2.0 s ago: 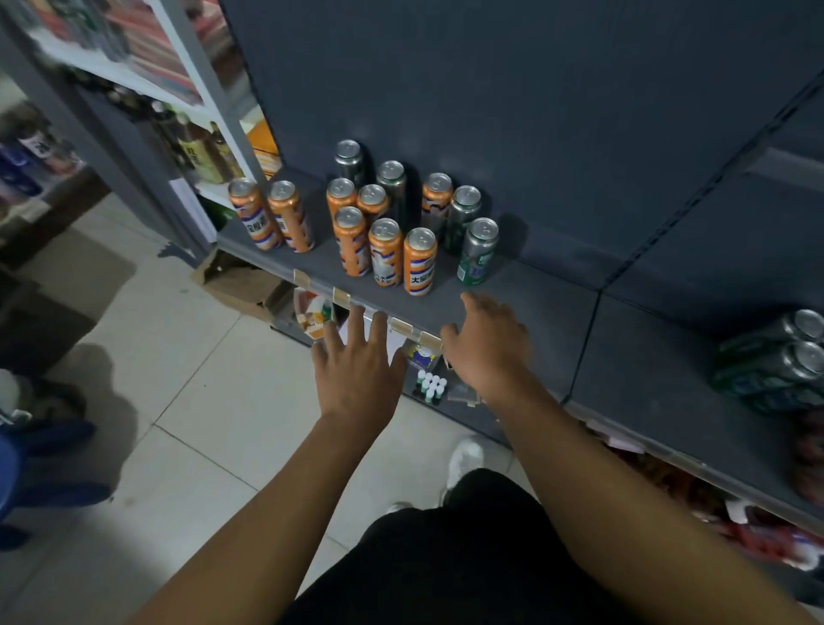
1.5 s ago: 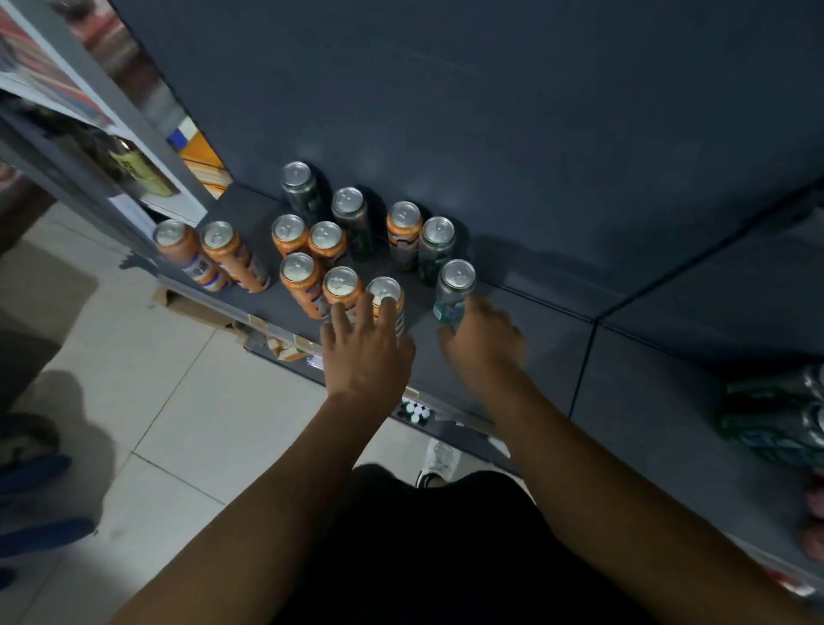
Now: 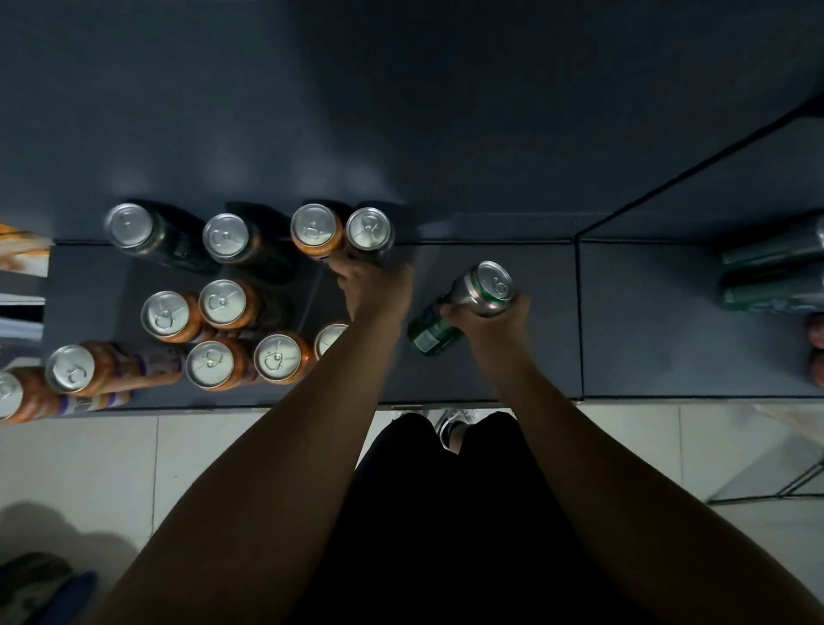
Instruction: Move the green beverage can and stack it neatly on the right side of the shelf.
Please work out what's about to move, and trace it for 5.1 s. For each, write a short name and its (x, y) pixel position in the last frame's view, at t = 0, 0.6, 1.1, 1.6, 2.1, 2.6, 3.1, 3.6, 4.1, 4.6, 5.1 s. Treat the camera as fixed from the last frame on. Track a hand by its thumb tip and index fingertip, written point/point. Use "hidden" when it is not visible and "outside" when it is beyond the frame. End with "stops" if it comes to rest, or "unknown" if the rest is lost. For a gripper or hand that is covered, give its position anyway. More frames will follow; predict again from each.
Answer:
green and silver can: (461, 309) (512, 328) (576, 312) (624, 317) (774, 369) outside outside outside outside outside outside
green and silver can: (368, 236) (367, 243) (411, 231) (469, 284) (608, 329) outside outside outside outside (799, 334) (778, 327)
left hand: (408, 261)/(349, 256) (410, 225)/(374, 241) (435, 219)/(400, 213) (493, 229)/(491, 249) (671, 352)/(655, 312) outside outside outside outside outside outside/(806, 307)
right hand: (443, 310)/(488, 294) (519, 305)/(517, 302) (625, 274)/(559, 285) (695, 281)/(597, 285) outside/(739, 339) outside outside outside outside outside outside

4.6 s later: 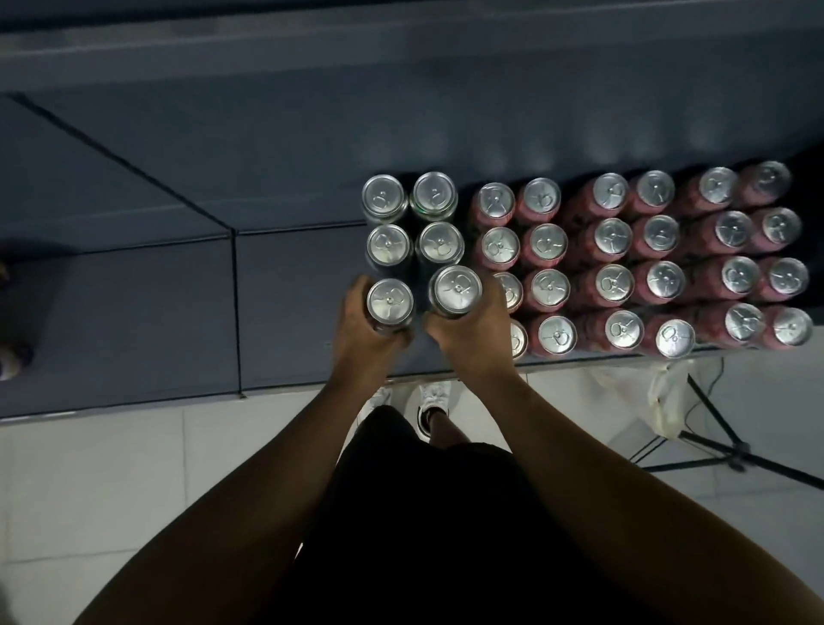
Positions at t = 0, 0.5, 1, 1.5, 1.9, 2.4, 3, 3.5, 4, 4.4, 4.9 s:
green and silver can: (453, 296) (444, 296) (440, 295) (428, 302) (419, 307) stops
left hand: (418, 328)/(380, 286) (418, 323)/(380, 278) (420, 324)/(380, 276) (324, 319)/(289, 283) (157, 424)/(100, 395) outside outside outside outside outside outside
right hand: (427, 316)/(457, 285) (412, 313)/(454, 284) (417, 312)/(458, 264) (371, 304)/(379, 247) (202, 393)/(197, 327) outside outside outside outside outside outside

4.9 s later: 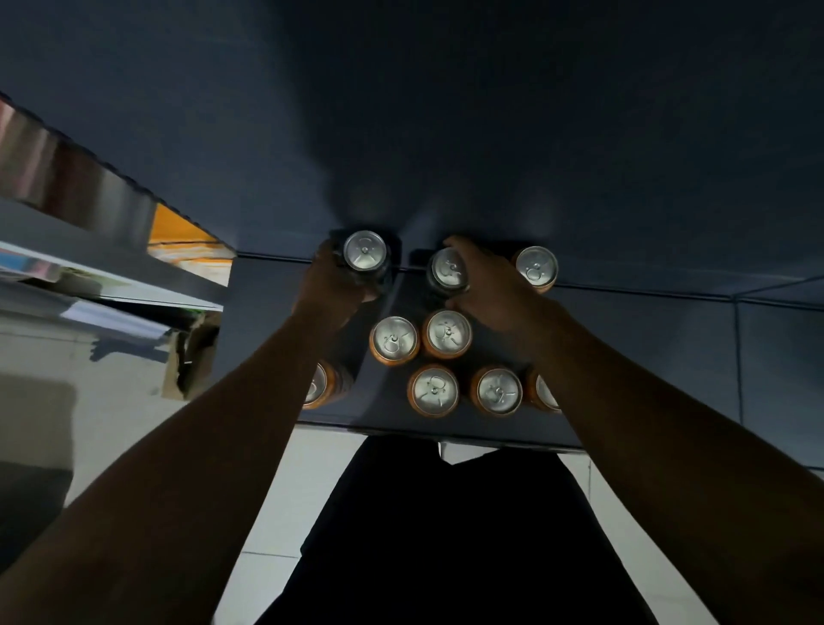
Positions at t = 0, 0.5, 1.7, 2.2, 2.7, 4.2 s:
green and silver can: (448, 271) (470, 268) (750, 315) outside outside outside
green and silver can: (366, 255) (366, 256) (596, 265) outside outside outside
left hand: (382, 297)/(348, 253) (403, 290)/(385, 265) (652, 150)/(673, 224) outside unknown
right hand: (448, 310)/(449, 244) (460, 302)/(474, 238) outside/(771, 267) outside unknown

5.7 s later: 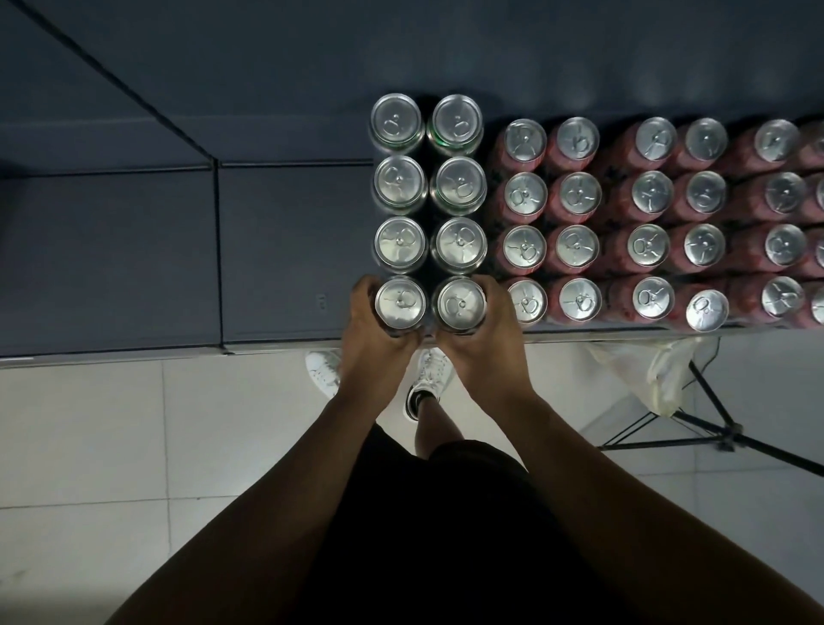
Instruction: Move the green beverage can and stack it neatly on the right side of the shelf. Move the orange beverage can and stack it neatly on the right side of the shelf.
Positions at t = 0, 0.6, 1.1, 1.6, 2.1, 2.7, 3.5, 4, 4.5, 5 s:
green and silver can: (460, 305) (461, 303) (468, 303) (476, 303) stops
green and silver can: (400, 305) (403, 304) (419, 291) stops
left hand: (431, 332)/(389, 286) (439, 329)/(394, 274) (363, 282)/(328, 225) (86, 369)/(2, 321) outside outside outside outside outside outside
right hand: (432, 326)/(466, 281) (427, 330)/(468, 277) (415, 261)/(438, 192) (157, 347)/(154, 245) outside outside outside outside outside outside

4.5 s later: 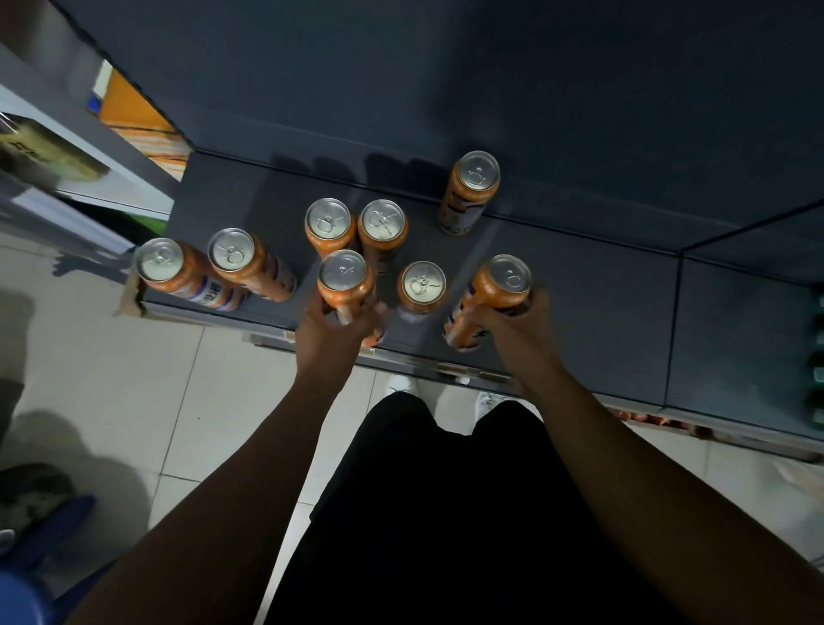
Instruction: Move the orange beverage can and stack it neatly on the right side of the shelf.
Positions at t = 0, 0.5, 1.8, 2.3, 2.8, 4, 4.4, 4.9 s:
orange soda can: (487, 302) (564, 269) outside outside outside (785, 274) (777, 273) (772, 271)
orange soda can: (352, 296) (387, 266) outside outside outside (764, 261) stops
left hand: (383, 309)/(354, 283) (395, 230)/(389, 216) outside outside outside outside/(807, 257) outside outside
right hand: (466, 316)/(499, 289) (651, 228)/(556, 234) outside outside outside outside outside outside

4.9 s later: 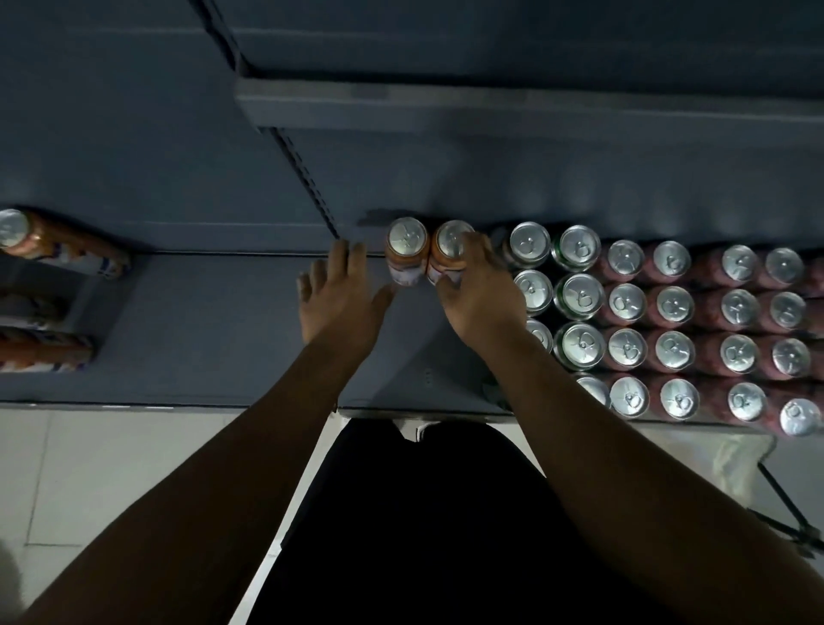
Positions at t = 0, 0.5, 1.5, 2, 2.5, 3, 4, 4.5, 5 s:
left hand: (391, 284)/(358, 246) (301, 325)/(249, 287) outside outside outside outside outside outside outside
right hand: (439, 276)/(460, 236) (344, 303)/(347, 275) outside outside outside outside outside outside outside

